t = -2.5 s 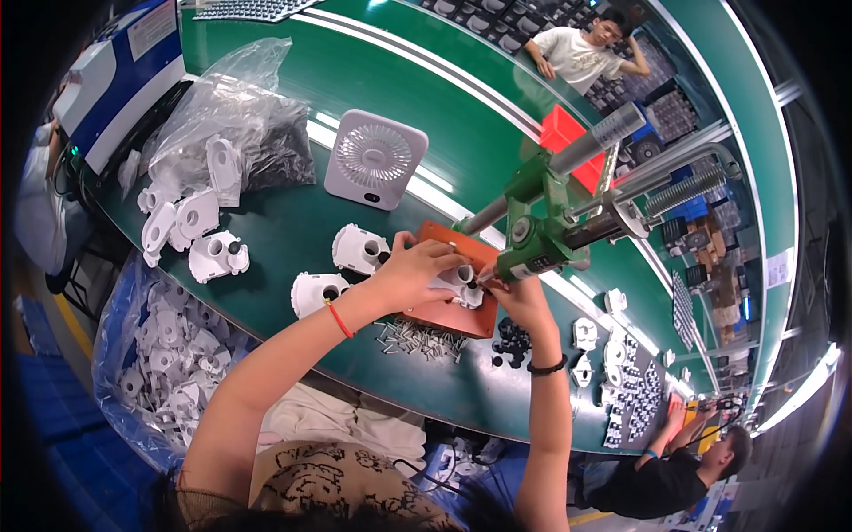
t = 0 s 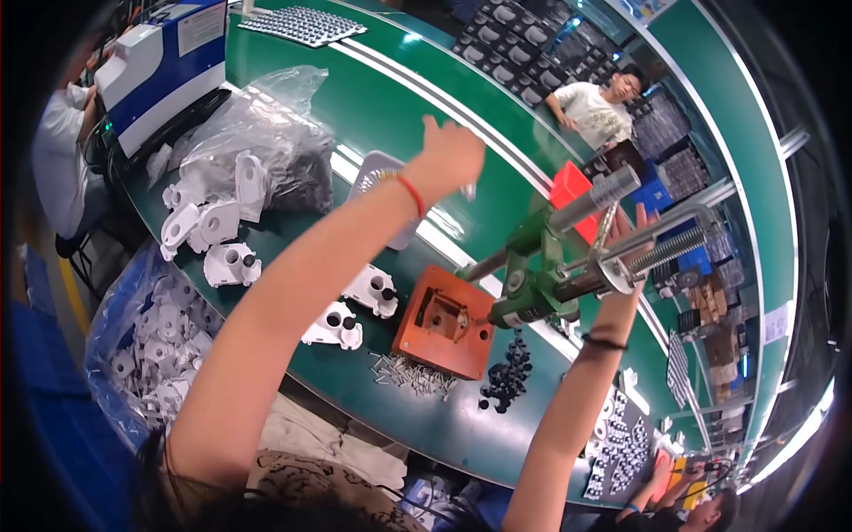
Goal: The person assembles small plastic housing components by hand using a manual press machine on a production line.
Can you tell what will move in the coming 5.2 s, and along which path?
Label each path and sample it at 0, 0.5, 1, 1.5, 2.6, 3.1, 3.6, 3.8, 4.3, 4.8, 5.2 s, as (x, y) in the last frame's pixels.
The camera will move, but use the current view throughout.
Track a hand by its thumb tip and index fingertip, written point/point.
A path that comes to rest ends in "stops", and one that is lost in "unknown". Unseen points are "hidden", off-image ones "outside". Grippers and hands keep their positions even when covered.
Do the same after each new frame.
white plastic housing with black knob: (467, 186) hidden hidden hidden (451, 221) stops
white plastic housing with black knob: (333, 326) (333, 326) (338, 327) (452, 323) (450, 312) (456, 321) (455, 322) (455, 322) (463, 328) (467, 333) (464, 325)
metal press lever with red knob: (606, 226) (605, 228) (605, 228) (605, 228) (605, 228) (605, 228) (605, 228) (605, 228) (609, 228) (571, 381) (624, 322)
small metal pin: hidden hidden (439, 391) (481, 373) (473, 359) (491, 335) (481, 326) hidden hidden hidden hidden
left hand: (462, 172)/(466, 162) (428, 118)/(424, 97) (321, 349)/(336, 303) (439, 343)/(462, 301) (465, 359)/(459, 356) (441, 322)/(452, 299) (440, 335)/(454, 309) (440, 335)/(454, 308) (461, 341)/(473, 311) (458, 338)/(478, 310) (464, 318)/(472, 300)
right hand: (651, 245)/(631, 220) (468, 415)/(480, 405) (442, 396)/(449, 395) (489, 380)/(489, 373) (472, 370)/(476, 348) (496, 340)/(494, 332) (479, 329)/(485, 317) (476, 343)/(482, 330) (648, 194)/(611, 189) (561, 489)/(543, 478) (690, 405)/(719, 332)

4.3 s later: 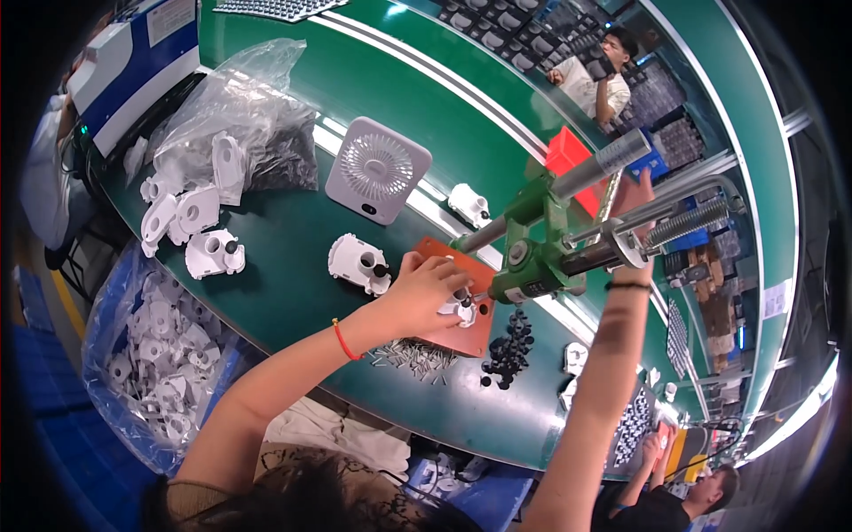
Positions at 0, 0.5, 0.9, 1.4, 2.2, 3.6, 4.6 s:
white plastic housing with black knob: (457, 305) (461, 310) (457, 303) (395, 108) (464, 135) stops
white plastic housing with black knob: (358, 263) (358, 263) (358, 263) (358, 263) (361, 272) (449, 301) (448, 301)
metal press lever with red knob: (608, 197) (572, 356) (632, 300) (605, 197) stops
left hand: (455, 317)/(467, 285) (452, 314)/(471, 284) (457, 292)/(464, 273) (398, 104)/(394, 91) (348, 291)/(369, 254) (435, 319)/(450, 285) (436, 317)/(450, 286)
right hand: (645, 162)/(605, 156) (566, 468)/(546, 456) (696, 384)/(723, 308) (631, 276)/(639, 252) (456, 365)/(475, 352) (491, 300)/(483, 300) (481, 297)/(474, 292)

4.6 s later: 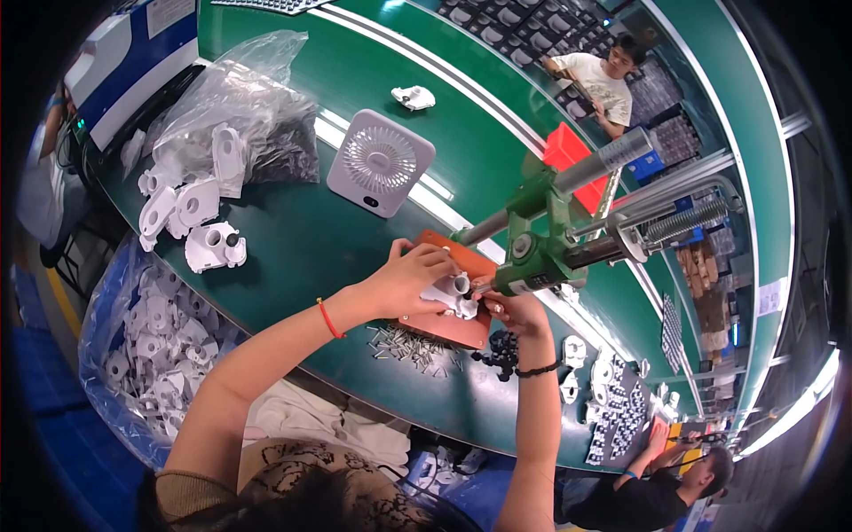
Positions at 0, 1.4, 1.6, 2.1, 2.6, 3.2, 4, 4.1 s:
white plastic housing with black knob: (451, 293) (446, 290) (460, 296) (460, 294) (460, 265) (436, 322) stops
metal press lever with red knob: (608, 193) (650, 234) (591, 343) (633, 281) (610, 194) stops
left hand: (439, 309)/(453, 277) (439, 305)/(455, 271) (444, 307)/(460, 272) (451, 293)/(461, 273) (426, 266)/(450, 228) (414, 345)/(440, 312) (406, 345)/(434, 310) (406, 345)/(434, 311)
right hand: (484, 289)/(477, 283) (721, 231)/(699, 213) (610, 458)/(594, 431) (695, 359)/(694, 278) (608, 345)/(628, 323) (428, 367)/(486, 327) (421, 363)/(480, 327) (420, 364)/(479, 327)

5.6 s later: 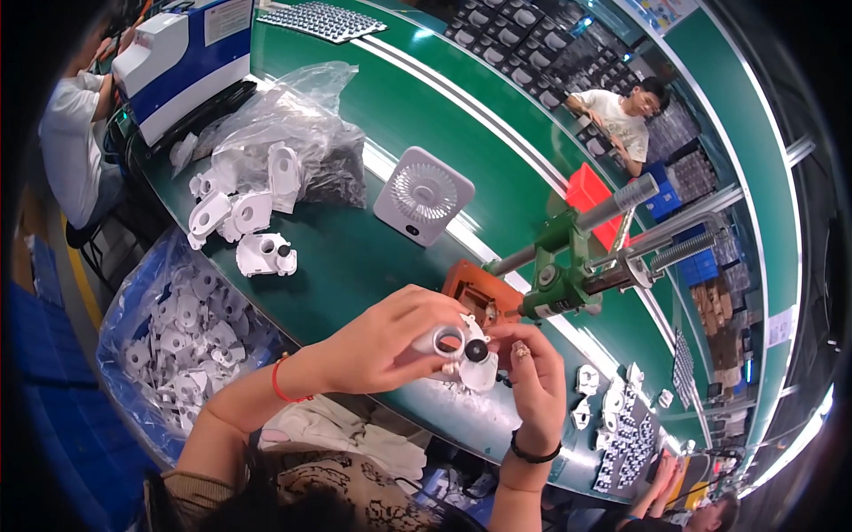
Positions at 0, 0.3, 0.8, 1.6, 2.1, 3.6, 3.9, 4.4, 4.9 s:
white plastic housing with black knob: (463, 351) (455, 390) (456, 416) (407, 142) (437, 135) stops
white plastic housing with black knob: (266, 254) (266, 254) (266, 254) (266, 254) (282, 256) (473, 310) (474, 312) (482, 314) (472, 311)
small metal pin: hidden hidden hidden hidden hidden (480, 384) (487, 371) (497, 348) (508, 323)
left hand: (443, 350)/(456, 323) (434, 406)/(461, 371) (430, 434)/(466, 398) (401, 139)/(401, 123) (289, 264)/(298, 226) (464, 328)/(485, 294) (462, 329)/(484, 294) (470, 329)/(490, 295) (459, 326)/(479, 291)
right hand: (505, 351)/(498, 327) (485, 392)/(486, 361) (484, 419)/(494, 389) (535, 409)/(532, 394) (531, 402)/(536, 395) (479, 395)/(485, 388) (456, 399)/(470, 402) (510, 360)/(508, 369) (524, 303)/(521, 318)

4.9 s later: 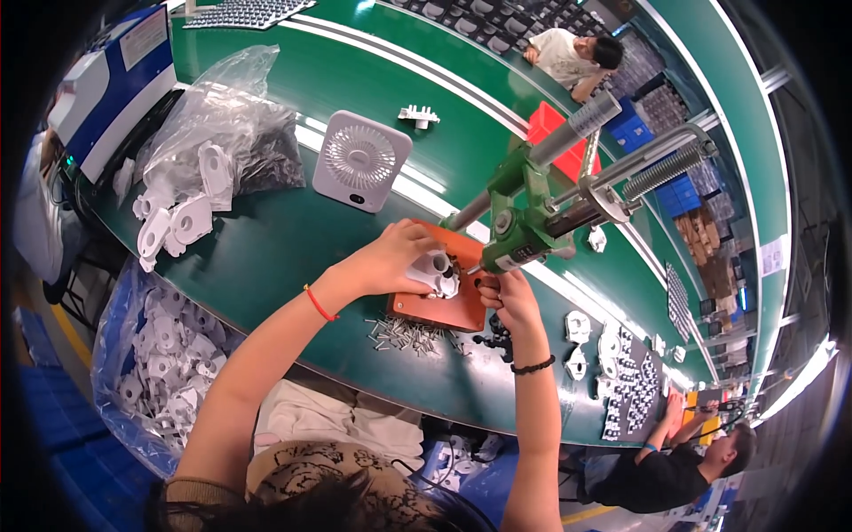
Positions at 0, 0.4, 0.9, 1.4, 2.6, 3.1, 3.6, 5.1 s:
white plastic housing with black knob: (435, 274) (446, 277) (446, 278) (446, 279) (455, 284) (452, 274) (407, 330) (444, 319)
metal press lever with red knob: (590, 156) (590, 156) (590, 156) (590, 156) (567, 318) (622, 203) (591, 151) (591, 151)
left hand: (424, 292)/(439, 252) (438, 297)/(447, 253) (434, 295)/(444, 257) (433, 294)/(444, 260) (443, 318)/(449, 255) (444, 272)/(447, 250) (396, 348)/(401, 312) (421, 324)/(437, 284)
right hand: (492, 256)/(492, 273) (479, 265)/(483, 271) (470, 269)/(466, 267) (468, 275)/(469, 275) (566, 425)/(550, 421) (688, 195)/(680, 160) (466, 398)/(517, 352) (443, 362)/(489, 328)

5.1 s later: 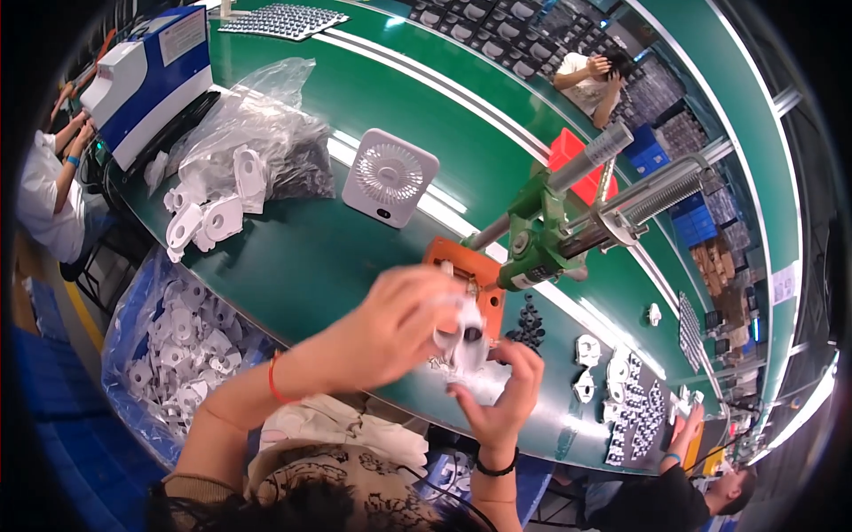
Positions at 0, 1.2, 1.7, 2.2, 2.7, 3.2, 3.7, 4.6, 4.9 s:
white plastic housing with black knob: (462, 332) (495, 180) stops
white plastic cover plate: hidden (220, 219) (220, 219) (220, 219) (241, 217) (316, 272) (367, 301) (398, 407) (430, 393)
white plastic cover plate: hidden (181, 229) (181, 229) (181, 229) (198, 228) (265, 237) (273, 229) stops
white plastic cover plate: hidden hidden hidden hidden (193, 246) (231, 266) (237, 270) stops
small white plastic insert: (584, 386) (584, 386) (584, 386) (584, 386) (584, 386) (573, 393) (562, 400) hidden hidden
left hand: (440, 337)/(458, 300) (425, 334)/(428, 250) (412, 324)/(423, 245) (280, 256)/(272, 213) (241, 246)/(220, 214) (305, 300)/(296, 264) (337, 304)/(350, 278) (471, 394)/(480, 418) (481, 420)/(487, 432)
right hand: (457, 376)/(503, 346) (481, 297)/(498, 271) (503, 292)/(507, 272) (505, 332)/(510, 314) (551, 317)/(558, 303) (581, 367)/(584, 369) (550, 396)/(576, 382) (404, 429)/(413, 392) (380, 441)/(394, 414)

